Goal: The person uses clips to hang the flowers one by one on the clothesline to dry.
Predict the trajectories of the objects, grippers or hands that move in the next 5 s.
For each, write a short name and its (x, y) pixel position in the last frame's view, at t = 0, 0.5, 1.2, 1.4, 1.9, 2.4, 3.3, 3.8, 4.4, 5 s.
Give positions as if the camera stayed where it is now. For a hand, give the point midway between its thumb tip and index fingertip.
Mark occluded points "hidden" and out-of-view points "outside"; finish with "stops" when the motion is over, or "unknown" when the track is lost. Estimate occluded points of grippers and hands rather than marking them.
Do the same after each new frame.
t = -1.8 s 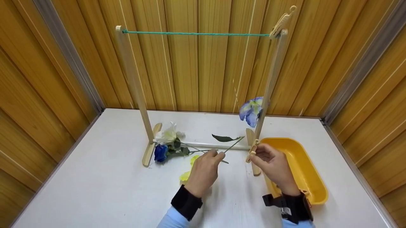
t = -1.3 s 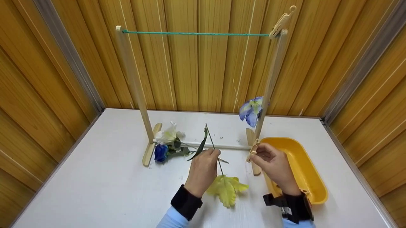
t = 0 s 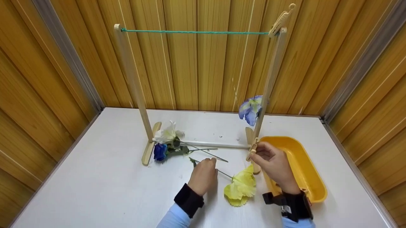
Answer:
yellow artificial flower: (239, 184) (239, 185) (246, 177) (248, 168) (248, 169) (248, 170) (249, 171) (251, 170) (245, 167) (238, 165)
left hand: (216, 170) (204, 171) (207, 173) (210, 170) (203, 170) (197, 169) (196, 174) (200, 167) (208, 148) (220, 136)

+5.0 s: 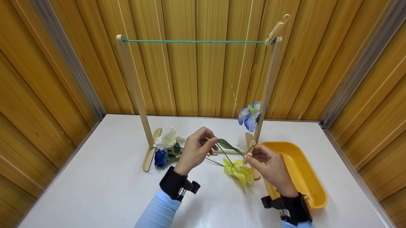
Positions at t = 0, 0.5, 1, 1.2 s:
yellow artificial flower: (237, 170) (227, 170) (218, 157) (219, 142)
beige clothespin with hook: (249, 153) (249, 136) (250, 115) (251, 106)
left hand: (219, 142) (226, 132) (235, 119) (234, 112)
right hand: (250, 157) (251, 140) (253, 118) (253, 109)

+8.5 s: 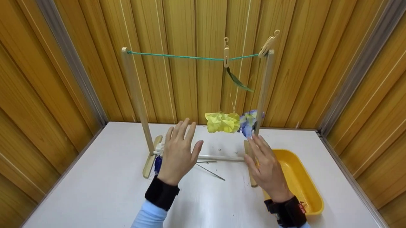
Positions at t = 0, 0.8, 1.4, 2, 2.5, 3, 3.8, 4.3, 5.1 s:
beige clothespin with hook: hidden (285, 199) (285, 199) (285, 199) (278, 197) (277, 195) (277, 194) (277, 182) (254, 172)
beige clothespin with hook: hidden (284, 200) (284, 200) (284, 200) (284, 200) (284, 200) (284, 200) (275, 190) hidden
left hand: (202, 134) (209, 163) (217, 169) (239, 178) (262, 192) (269, 199) (267, 195) (270, 188) (258, 183)
right hand: (250, 149) (247, 166) (262, 168) (282, 186) (281, 198) (280, 200) (282, 194) (282, 175) (263, 168)

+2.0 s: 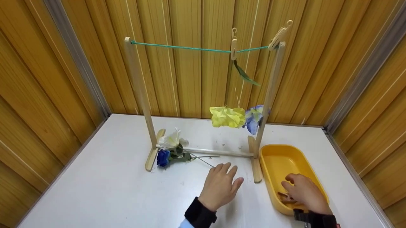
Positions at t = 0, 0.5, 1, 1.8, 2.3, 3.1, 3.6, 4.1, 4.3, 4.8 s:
beige clothespin with hook: (285, 196) (283, 195) (281, 193) (282, 192) (283, 180) (259, 170) (253, 163) stops
beige clothespin with hook: (289, 201) (289, 201) (289, 201) (289, 201) (282, 190) hidden hidden hidden hidden hidden
left hand: (242, 174) (266, 189) (273, 197) (271, 192) (274, 185) (262, 180) (252, 171) (247, 173) (245, 173) (228, 167)
right hand: (286, 183) (284, 195) (284, 197) (286, 192) (287, 172) (267, 165) (255, 168) stops

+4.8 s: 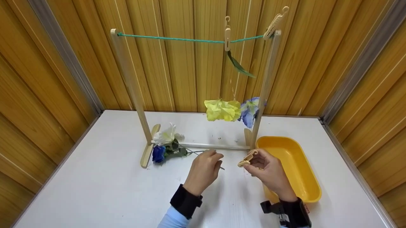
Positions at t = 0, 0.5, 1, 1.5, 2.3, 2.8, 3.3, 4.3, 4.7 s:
white artificial flower: (167, 136) (167, 136) (167, 136) (175, 132) (232, 140) (239, 152) (241, 168) (242, 176) (241, 177)
left hand: (225, 161) (205, 159) (206, 162) (208, 158) (208, 169) (203, 169) (203, 171) (201, 173) (196, 171)

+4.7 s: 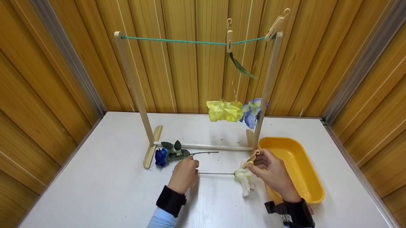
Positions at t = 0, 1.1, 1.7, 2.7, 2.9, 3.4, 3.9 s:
white artificial flower: (244, 178) (243, 179) (242, 183) (226, 178) (221, 174) (199, 167) (199, 149)
beige clothespin with hook: (251, 160) (239, 155) (238, 156) (237, 155) (237, 151) (232, 137) (228, 112)
left hand: (198, 172) (202, 175) (199, 172) (195, 147) (198, 141) (200, 128) (201, 111)
right hand: (252, 163) (241, 160) (240, 161) (238, 159) (238, 156) (234, 142) (229, 118)

